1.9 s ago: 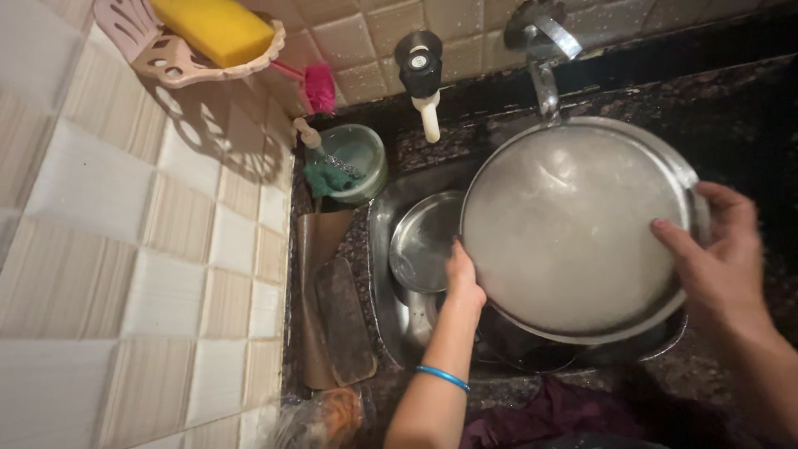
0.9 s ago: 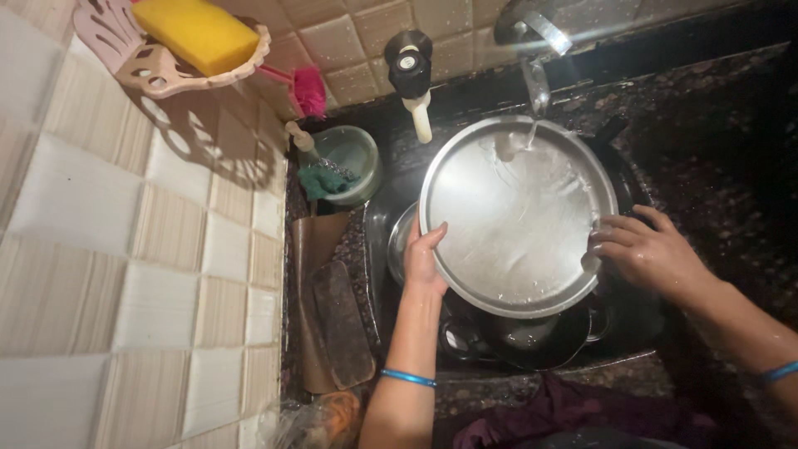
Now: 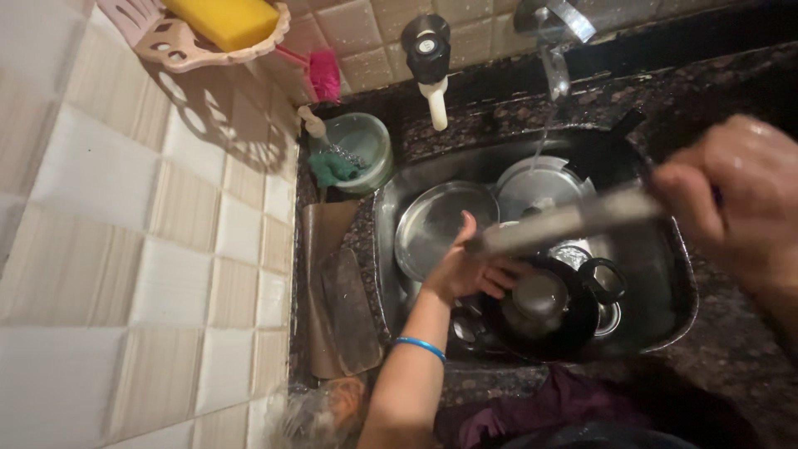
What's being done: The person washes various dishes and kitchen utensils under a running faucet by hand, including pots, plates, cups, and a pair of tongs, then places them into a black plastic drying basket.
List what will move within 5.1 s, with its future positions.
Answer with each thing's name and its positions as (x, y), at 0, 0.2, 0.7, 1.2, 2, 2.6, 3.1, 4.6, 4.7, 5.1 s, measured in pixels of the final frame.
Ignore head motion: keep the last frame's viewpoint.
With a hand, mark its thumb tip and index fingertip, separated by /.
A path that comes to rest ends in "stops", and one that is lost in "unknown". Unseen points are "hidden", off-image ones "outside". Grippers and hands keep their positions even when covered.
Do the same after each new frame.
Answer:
large steel platter: (574, 220) (597, 218) (593, 202) (573, 209) (537, 197) (561, 200) (604, 219) (504, 213) (487, 220) (490, 234)
left hand: (466, 219)/(511, 233) (472, 211)/(487, 211) (473, 198)/(485, 193) (455, 205)/(467, 202) (435, 217)/(450, 209) (447, 208)/(456, 209) (457, 221)/(485, 213) (413, 242)/(432, 238) (399, 249)/(420, 240) (394, 269)/(414, 257)
right hand: (661, 174)/(680, 192) (652, 249)/(683, 242) (501, 250)/(493, 202) (500, 207)/(496, 173) (543, 261)/(532, 213) (627, 294)/(633, 257) (669, 226)/(678, 206) (593, 182)/(578, 178) (572, 189)/(559, 185) (595, 85)/(616, 47)

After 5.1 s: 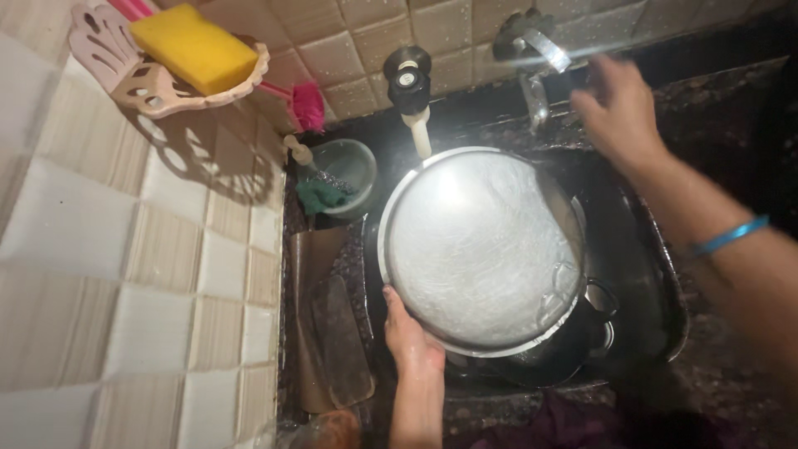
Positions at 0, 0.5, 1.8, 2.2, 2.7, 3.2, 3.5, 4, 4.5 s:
large steel platter: (481, 251) (486, 262) (605, 143) (722, 80) outside outside outside outside outside
left hand: (386, 290)/(407, 277) (387, 295)/(411, 284) (463, 205)/(434, 182) (548, 143)/(519, 113) outside outside outside/(775, 73) outside outside
right hand: (578, 100)/(596, 62) (548, 126)/(557, 33) (795, 116)/outside outside unknown

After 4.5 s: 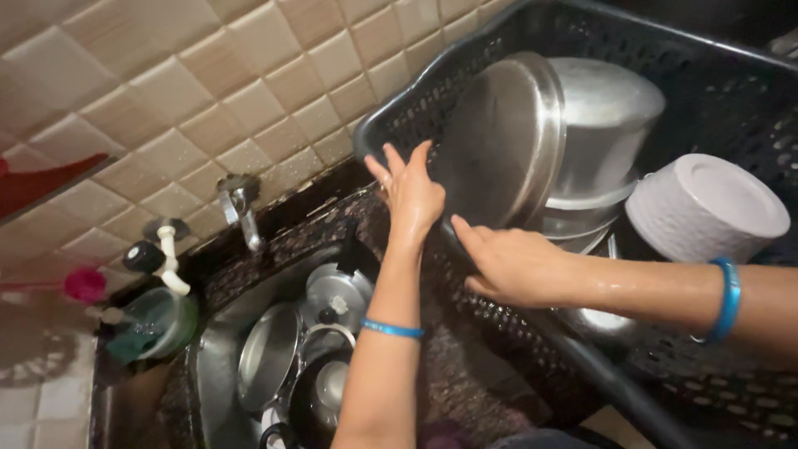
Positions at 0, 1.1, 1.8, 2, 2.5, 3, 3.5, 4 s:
smaller steel plate: (269, 355) (257, 349) (237, 343) (253, 337) (324, 291) (296, 285) (300, 298) (310, 290)
chrome faucet lever: (229, 206) (229, 206) (229, 206) (229, 206) (248, 198) stops
left hand: (426, 188)/(427, 143) (298, 338)/(294, 328) (237, 331)/(243, 330) (224, 310)/(235, 312) (274, 294)/(286, 289) (269, 304)/(283, 292) (272, 308)/(285, 297) (286, 312)/(302, 295)
right hand: (469, 281)/(458, 215) (326, 338)/(324, 323) (321, 321)/(321, 301) (275, 236)/(280, 222) (283, 205)/(283, 193) (313, 367)/(288, 329) (302, 273)/(300, 238) (313, 299)/(304, 263)

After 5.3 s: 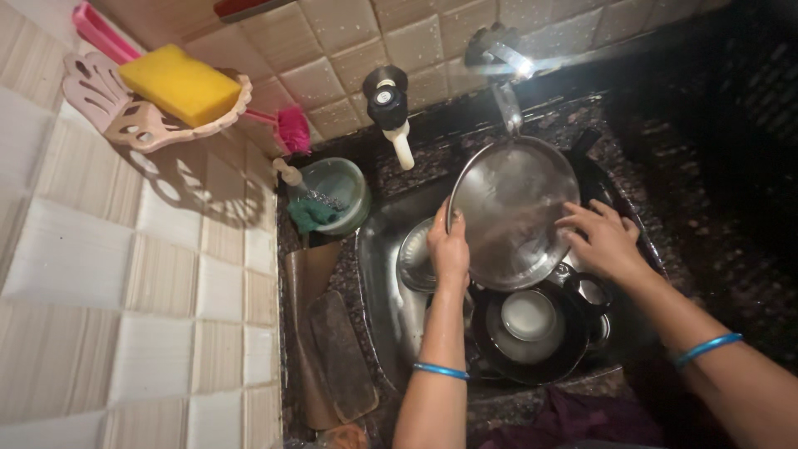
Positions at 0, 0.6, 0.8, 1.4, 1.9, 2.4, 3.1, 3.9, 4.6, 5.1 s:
smaller steel plate: (514, 213) (508, 215) (508, 213) (498, 212) (469, 213) (534, 212) (543, 211) (554, 196) (537, 221) (521, 206)
left hand: (458, 209)/(451, 192) (447, 215)/(438, 191) (445, 222)/(436, 200) (457, 215)/(441, 188) (432, 227)/(420, 193) (463, 213)/(458, 191) (472, 208)/(468, 187) (477, 224)/(474, 209) (458, 208)/(458, 186) (454, 221)/(481, 210)
right hand: (565, 239)/(560, 228) (510, 281)/(512, 227) (501, 252)/(524, 195) (489, 238)/(525, 202) (528, 230)/(529, 201) (508, 200)/(514, 153) (499, 211)/(502, 169) (505, 274)/(480, 239) (480, 243)/(469, 198) (561, 269)/(546, 259)

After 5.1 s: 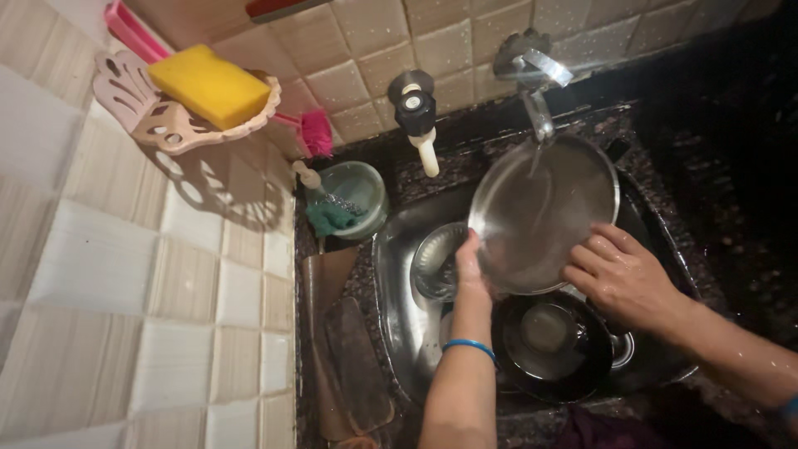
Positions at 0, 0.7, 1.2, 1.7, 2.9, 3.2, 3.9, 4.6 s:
smaller steel plate: (544, 215) (566, 230) (548, 214) (521, 214) (519, 236) (511, 236) (529, 240) outside
left hand: (471, 226)/(499, 217) (478, 238)/(489, 237) (457, 230)/(478, 213) (445, 242)/(464, 230) (472, 264)/(446, 224) (467, 249)/(457, 207) (543, 330)/(574, 316) outside
right hand: (586, 281)/(571, 270) (614, 185)/(619, 184) (475, 249)/(457, 222) (584, 178)/(586, 173) (553, 109)/(562, 49) (554, 143)/(564, 69) (624, 119)/(577, 137) outside

